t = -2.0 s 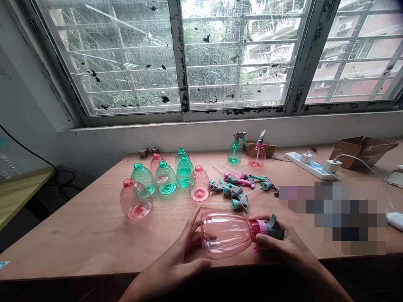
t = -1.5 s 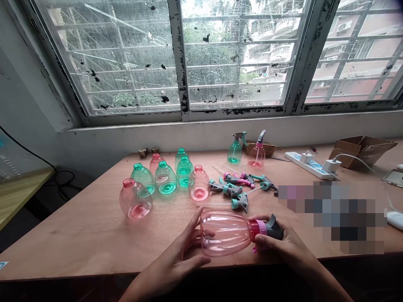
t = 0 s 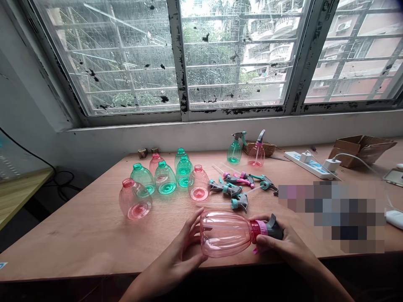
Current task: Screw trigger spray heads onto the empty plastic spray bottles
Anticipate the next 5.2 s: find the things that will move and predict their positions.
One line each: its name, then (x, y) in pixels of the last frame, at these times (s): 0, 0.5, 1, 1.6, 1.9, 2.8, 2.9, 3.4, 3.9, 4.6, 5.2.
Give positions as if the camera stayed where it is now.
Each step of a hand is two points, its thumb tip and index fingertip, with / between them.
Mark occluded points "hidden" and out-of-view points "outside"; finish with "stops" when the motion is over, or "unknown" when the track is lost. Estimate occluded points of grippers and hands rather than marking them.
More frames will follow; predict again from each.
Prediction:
left hand: (207, 257)/(203, 210) (207, 257)/(201, 209) (208, 268)/(202, 212) (211, 268)/(208, 215) (208, 262)/(202, 210) (209, 271)/(204, 213) (209, 269)/(203, 211) (208, 269)/(201, 210) (206, 260)/(204, 213) (207, 260)/(203, 209) (209, 267)/(200, 210)

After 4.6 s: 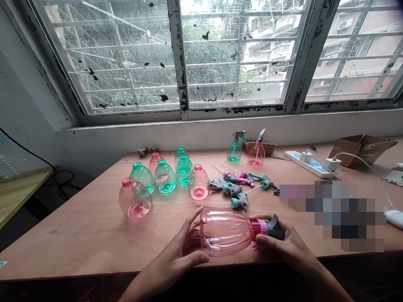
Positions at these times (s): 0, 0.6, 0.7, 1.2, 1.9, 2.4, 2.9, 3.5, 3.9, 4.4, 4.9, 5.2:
left hand: (207, 260)/(202, 209) (208, 266)/(200, 210) (208, 262)/(203, 211) (207, 262)/(203, 212) (208, 269)/(199, 209) (208, 266)/(202, 211) (209, 271)/(202, 210) (208, 268)/(201, 211) (209, 263)/(204, 212) (208, 264)/(204, 211) (208, 261)/(202, 210) (211, 265)/(205, 212)

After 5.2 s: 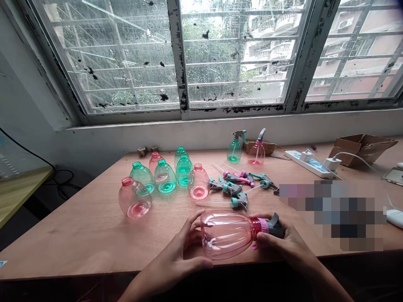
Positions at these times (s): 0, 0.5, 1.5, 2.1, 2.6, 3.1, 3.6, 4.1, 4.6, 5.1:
right hand: (254, 234)/(249, 221) (254, 237)/(248, 224) (253, 235)/(248, 224) (252, 235)/(248, 230) (253, 237)/(248, 230) (252, 240)/(246, 230) (252, 236)/(248, 230) (252, 238)/(247, 226) (252, 237)/(247, 227) (253, 230)/(249, 220)

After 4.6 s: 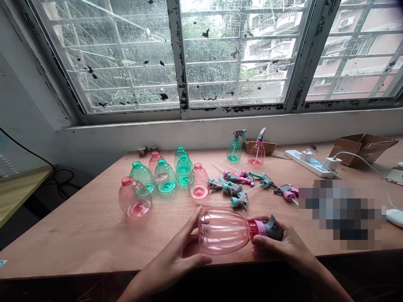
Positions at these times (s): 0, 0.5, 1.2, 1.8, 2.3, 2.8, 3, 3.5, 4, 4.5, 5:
left hand: (208, 259)/(201, 208) (209, 259)/(201, 207) (208, 257)/(199, 205) (208, 260)/(200, 206) (207, 260)/(201, 210) (207, 262)/(202, 211) (208, 262)/(201, 209) (208, 262)/(200, 207) (208, 262)/(200, 207) (211, 265)/(203, 207) (209, 271)/(206, 212)
right hand: (252, 236)/(247, 226) (253, 229)/(249, 220) (253, 232)/(250, 224) (253, 233)/(250, 228) (253, 231)/(251, 228) stops

